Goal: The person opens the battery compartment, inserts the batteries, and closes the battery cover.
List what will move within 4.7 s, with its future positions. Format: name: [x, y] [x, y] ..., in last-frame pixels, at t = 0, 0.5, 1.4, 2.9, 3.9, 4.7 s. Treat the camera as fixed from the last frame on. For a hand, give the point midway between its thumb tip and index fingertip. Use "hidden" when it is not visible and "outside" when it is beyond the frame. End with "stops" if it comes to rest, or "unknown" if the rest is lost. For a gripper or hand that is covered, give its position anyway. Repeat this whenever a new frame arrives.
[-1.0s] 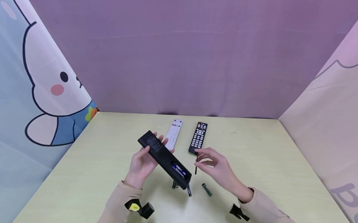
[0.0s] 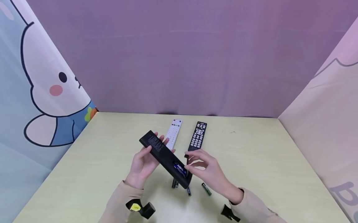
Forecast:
black remote control: [166, 159] [166, 160] hidden [166, 156] [166, 154] [143, 150]
black battery cover: [187, 164] [186, 164] [183, 168] [183, 171] [182, 169] hidden
right hand: [184, 160] [182, 162] [178, 164] [178, 172] [180, 171] [200, 167]

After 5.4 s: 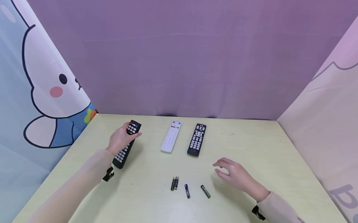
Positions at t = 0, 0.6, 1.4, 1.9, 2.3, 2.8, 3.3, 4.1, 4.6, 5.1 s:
black remote control: [126, 145] [120, 140] [123, 135] [124, 137] [110, 150] stops
left hand: [133, 128] [125, 129] [124, 136] [124, 138] [129, 131] [155, 127] [170, 130] [173, 135] [171, 134] [168, 129]

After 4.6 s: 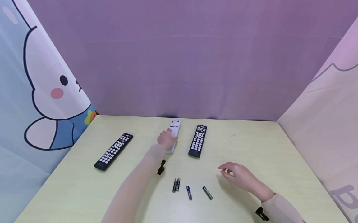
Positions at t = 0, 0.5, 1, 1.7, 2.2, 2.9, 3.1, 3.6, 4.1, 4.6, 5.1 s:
white remote control: [173, 135] [170, 132] [171, 128] [171, 137] [172, 145] [178, 153] [178, 152] [178, 151] [178, 152] [178, 153] [181, 155]
white battery cover: hidden hidden hidden hidden [187, 154] [193, 162] [193, 162] [194, 162] [194, 165] [192, 166] [195, 169]
left hand: [172, 135] [169, 130] [168, 128] [170, 136] [172, 145] [180, 154] [178, 151] [165, 135] [161, 133] [163, 134] [167, 137]
right hand: [220, 171] [219, 171] [219, 171] [214, 171] [209, 167] [199, 168] [199, 168] [199, 171] [198, 173] [195, 172] [191, 170]

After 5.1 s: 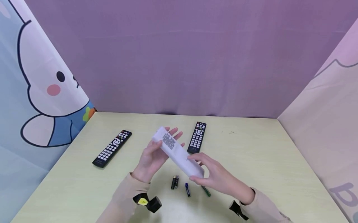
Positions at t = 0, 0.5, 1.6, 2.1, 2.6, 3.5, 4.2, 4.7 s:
white remote control: [178, 154] [179, 158] [177, 159] [176, 159] [171, 158] [164, 158] stops
white battery cover: [193, 168] [191, 172] [194, 166] [196, 164] [208, 161] [218, 163] [222, 170] [222, 170]
right hand: [189, 169] [186, 172] [191, 168] [196, 163] [206, 158] [215, 164] [217, 168] [217, 170]

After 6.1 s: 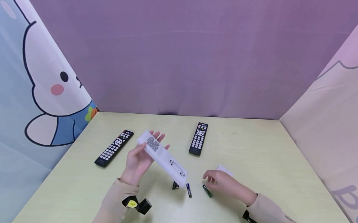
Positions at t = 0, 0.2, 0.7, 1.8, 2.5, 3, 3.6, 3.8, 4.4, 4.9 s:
white remote control: [163, 158] [163, 158] [163, 158] [163, 158] [164, 159] [166, 159] [168, 160] stops
green battery: [208, 191] [208, 191] [207, 189] [204, 184] [200, 174] [198, 171] [192, 168] [189, 169] [186, 170] [187, 172]
left hand: [149, 136] [149, 136] [149, 137] [149, 137] [150, 137] [152, 138] [155, 138] stops
right hand: [204, 182] [203, 184] [201, 189] [201, 185] [198, 176] [196, 172] [192, 170] [190, 171] [188, 174] [188, 177]

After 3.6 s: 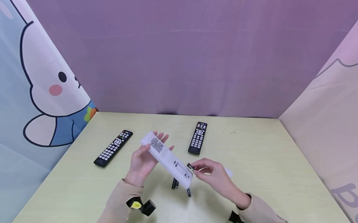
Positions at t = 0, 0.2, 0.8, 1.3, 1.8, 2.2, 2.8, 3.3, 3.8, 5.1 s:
white remote control: [167, 160] [168, 159] [169, 159] [168, 160] [168, 161] [169, 161] [169, 160] [169, 160] [165, 159] [160, 159]
green battery: [191, 167] [188, 168] [185, 169] [186, 172] [185, 171] [184, 170] [184, 168] [183, 168] [180, 168] [174, 167]
left hand: [154, 138] [155, 138] [156, 138] [155, 138] [155, 138] [156, 138] [155, 138] [155, 138] [150, 138] [144, 139]
right hand: [191, 169] [189, 171] [187, 173] [186, 177] [187, 174] [186, 175] [186, 173] [185, 173] [188, 169] [186, 187]

